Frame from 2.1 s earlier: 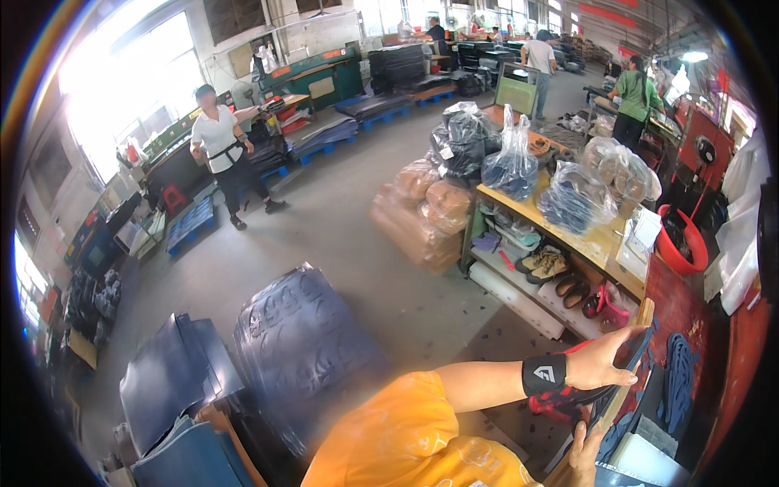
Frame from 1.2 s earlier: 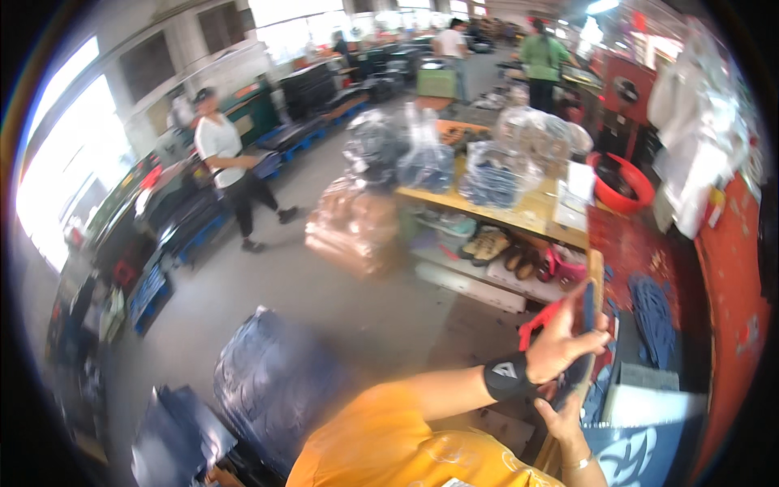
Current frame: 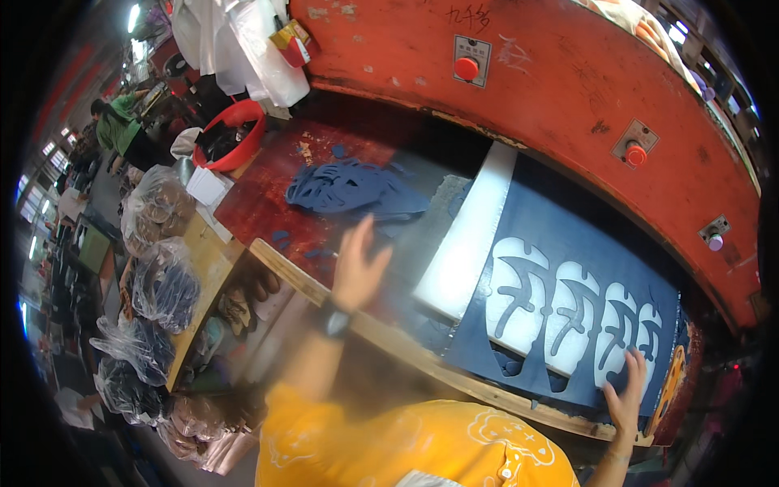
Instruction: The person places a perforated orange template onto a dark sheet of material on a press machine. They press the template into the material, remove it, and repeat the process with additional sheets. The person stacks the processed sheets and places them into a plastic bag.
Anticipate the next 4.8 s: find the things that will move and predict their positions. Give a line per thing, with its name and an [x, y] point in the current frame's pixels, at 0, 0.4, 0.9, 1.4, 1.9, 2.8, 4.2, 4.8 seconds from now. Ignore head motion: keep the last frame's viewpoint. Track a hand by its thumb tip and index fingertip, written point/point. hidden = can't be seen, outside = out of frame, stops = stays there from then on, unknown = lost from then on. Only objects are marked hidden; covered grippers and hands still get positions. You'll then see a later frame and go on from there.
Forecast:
orange perforated cutting die: [668, 390] [668, 390] [668, 390] [690, 351] [687, 373] [656, 468] [587, 414] [548, 409]
dark blue sheet with cutouts: [572, 298] [570, 307] [567, 279] [538, 267] stops
left hand: [384, 253]/[367, 219] [470, 322]/[471, 290] [526, 301]/[538, 263] [539, 283]/[547, 252] [539, 294]/[545, 260] [664, 443]/[683, 422] [539, 428]/[577, 399] [477, 408]/[534, 412]
right hand: [609, 391]/[628, 356] [656, 396]/[656, 386] [652, 348]/[661, 332] [674, 384]/[685, 366] [695, 373]/[693, 353] unknown

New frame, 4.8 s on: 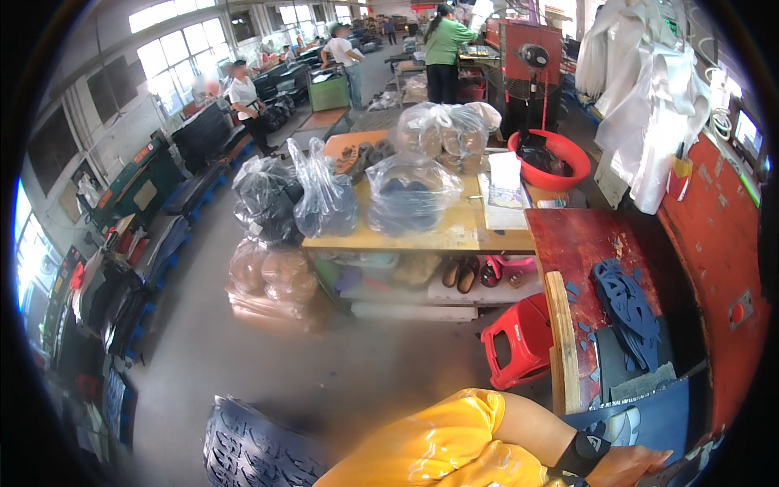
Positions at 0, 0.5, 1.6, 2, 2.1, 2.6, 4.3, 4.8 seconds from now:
orange perforated cutting die: hidden [672, 439] [681, 367] [648, 355] [643, 357] [638, 336] hidden hidden
left hand: [667, 457]/[669, 479] [654, 435]/[682, 431] [534, 336]/[547, 334] [515, 270]/[509, 257] [516, 278]/[509, 270] [540, 229]/[542, 217] [509, 244]/[508, 242] [509, 247]/[511, 245]

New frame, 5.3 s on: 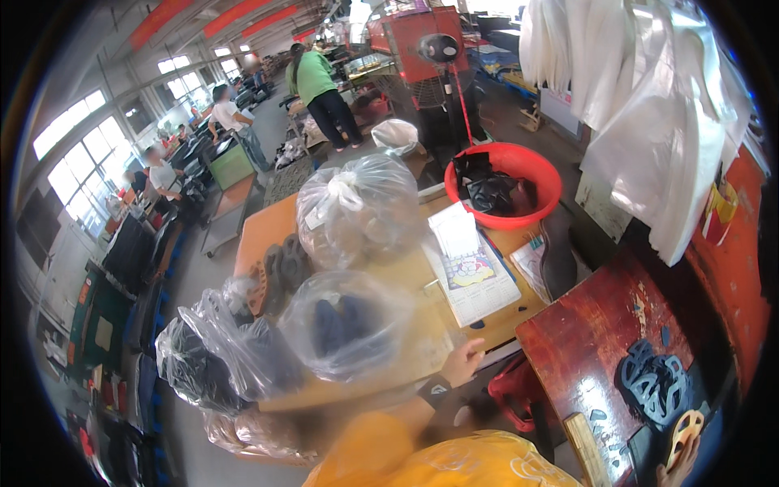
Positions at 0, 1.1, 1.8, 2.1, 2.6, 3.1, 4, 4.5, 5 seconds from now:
orange perforated cutting die: hidden [682, 434] [689, 414] [689, 414] [689, 414] [689, 414] [689, 414] [689, 414] [705, 405]
white shoe sole: hidden hidden [530, 245] [455, 256] [377, 372] [398, 392] [526, 272] hidden hidden
left hand: [483, 357]/[482, 343] [571, 248]/[548, 222] [546, 227]/[545, 231] [439, 252]/[473, 254] [368, 363]/[398, 345] [372, 401]/[400, 379] [540, 270]/[535, 256] [560, 240]/[557, 217] [667, 350]/[673, 343]

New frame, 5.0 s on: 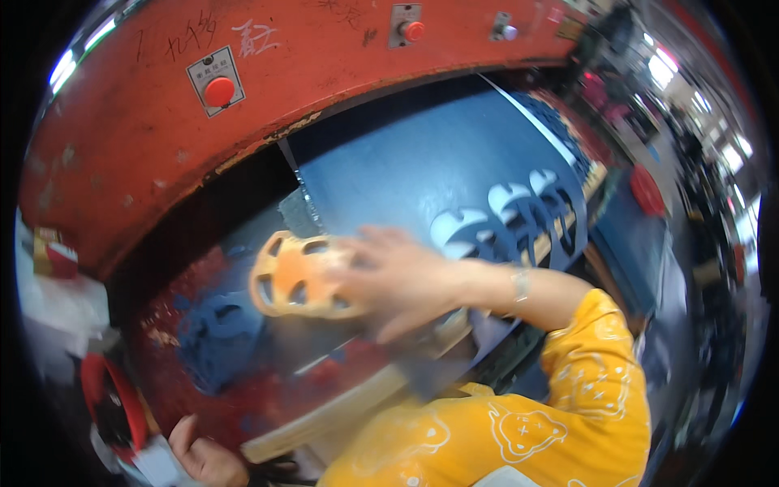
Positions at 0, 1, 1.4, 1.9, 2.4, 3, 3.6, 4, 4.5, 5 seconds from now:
orange perforated cutting die: [312, 278] [483, 112] [504, 125] [484, 133] [470, 150] [411, 186] [460, 204] [452, 203] [449, 196] [464, 203]
left hand: [191, 434]/[183, 422] [456, 249]/[431, 212] [463, 240]/[440, 215] [451, 265]/[439, 246] [444, 269]/[431, 257] [453, 266]/[436, 254] [503, 289]/[488, 277] [498, 287]/[482, 280] [484, 305]/[450, 283] [441, 461]/[449, 456]
right hand: [382, 331]/[332, 275] [497, 142]/[482, 125] [549, 145]/[544, 125] [495, 193]/[476, 145] [496, 190]/[472, 151] [441, 236]/[412, 198] [491, 240]/[463, 201] [482, 235]/[457, 199] [482, 229]/[461, 195] [489, 252]/[468, 206]

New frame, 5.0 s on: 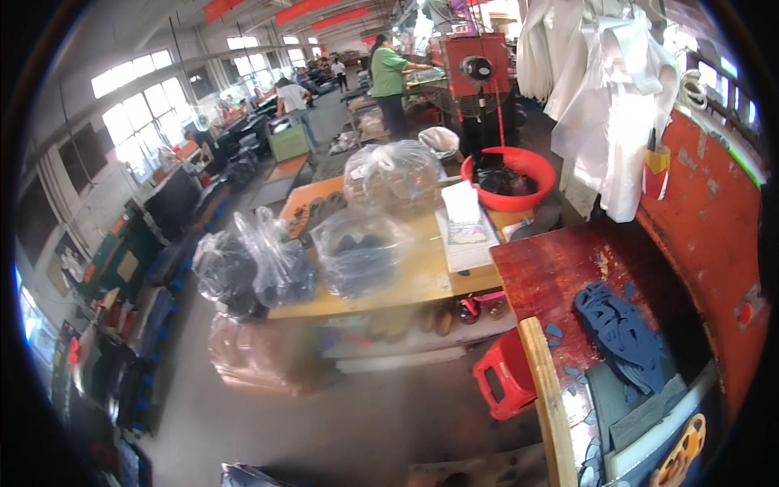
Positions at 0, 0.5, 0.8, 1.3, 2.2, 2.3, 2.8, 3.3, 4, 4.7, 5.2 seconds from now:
orange perforated cutting die: [685, 448] [683, 450] [682, 448] [681, 450] [678, 440] [670, 440] [666, 425] [673, 417] [679, 392] stops
red sliding press table with wooden edge: [615, 384] [615, 384] [615, 384] [615, 384] [615, 384] [615, 384] [615, 384] [615, 384] [669, 443] [675, 455] [688, 458]
left hand: [440, 438]/[436, 445] [446, 450]/[448, 448] [446, 446]/[446, 446] [451, 443]/[451, 443] [605, 459]/[612, 451] [633, 450]/[646, 443] [652, 439]/[663, 433] [653, 445]/[666, 430] [647, 455]/[653, 449] [670, 453]/[673, 445] [689, 453]/[689, 444]
right hand: [655, 472]/[681, 453] [656, 474]/[680, 457] [653, 473]/[679, 455] [652, 474]/[678, 456] [663, 460]/[684, 442] [674, 455]/[692, 438] [667, 470]/[689, 452] [668, 435]/[694, 415] unknown

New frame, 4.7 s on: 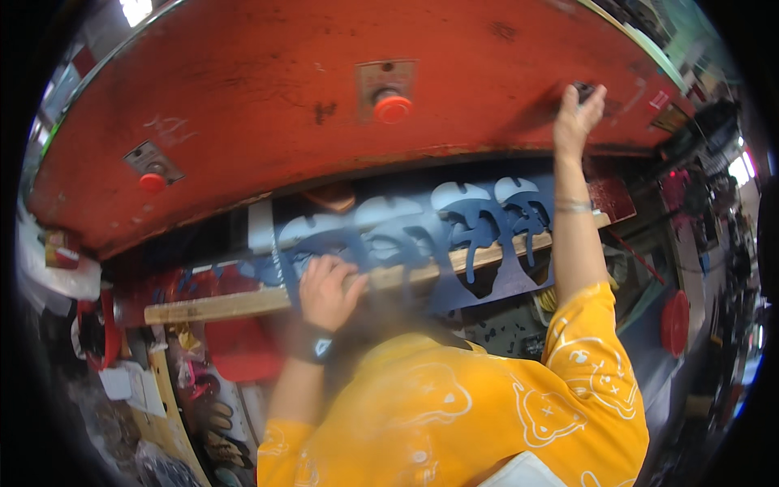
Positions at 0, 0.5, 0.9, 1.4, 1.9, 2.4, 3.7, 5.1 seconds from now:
orange perforated cutting die: [330, 196] [330, 196] [330, 196] [322, 245] [337, 278] [417, 261] hidden [386, 253]
red sliding press table with wooden edge: [383, 250] [379, 268] [367, 287] [365, 390] [365, 390] [365, 390] [400, 256] [402, 353]
left hand: [361, 284]/[352, 276] [358, 285]/[344, 284] [358, 305]/[345, 304] [314, 360]/[306, 337] [363, 412]/[313, 365] [355, 403]/[340, 382] [392, 269]/[375, 276] [389, 350]/[347, 305]
right hand: [572, 91]/[607, 91] [483, 275]/[487, 238] [470, 300]/[475, 260] [332, 344]/[321, 284] [349, 409]/[336, 354] [407, 391]/[404, 341] [564, 162]/[581, 145] [394, 351]/[391, 295]

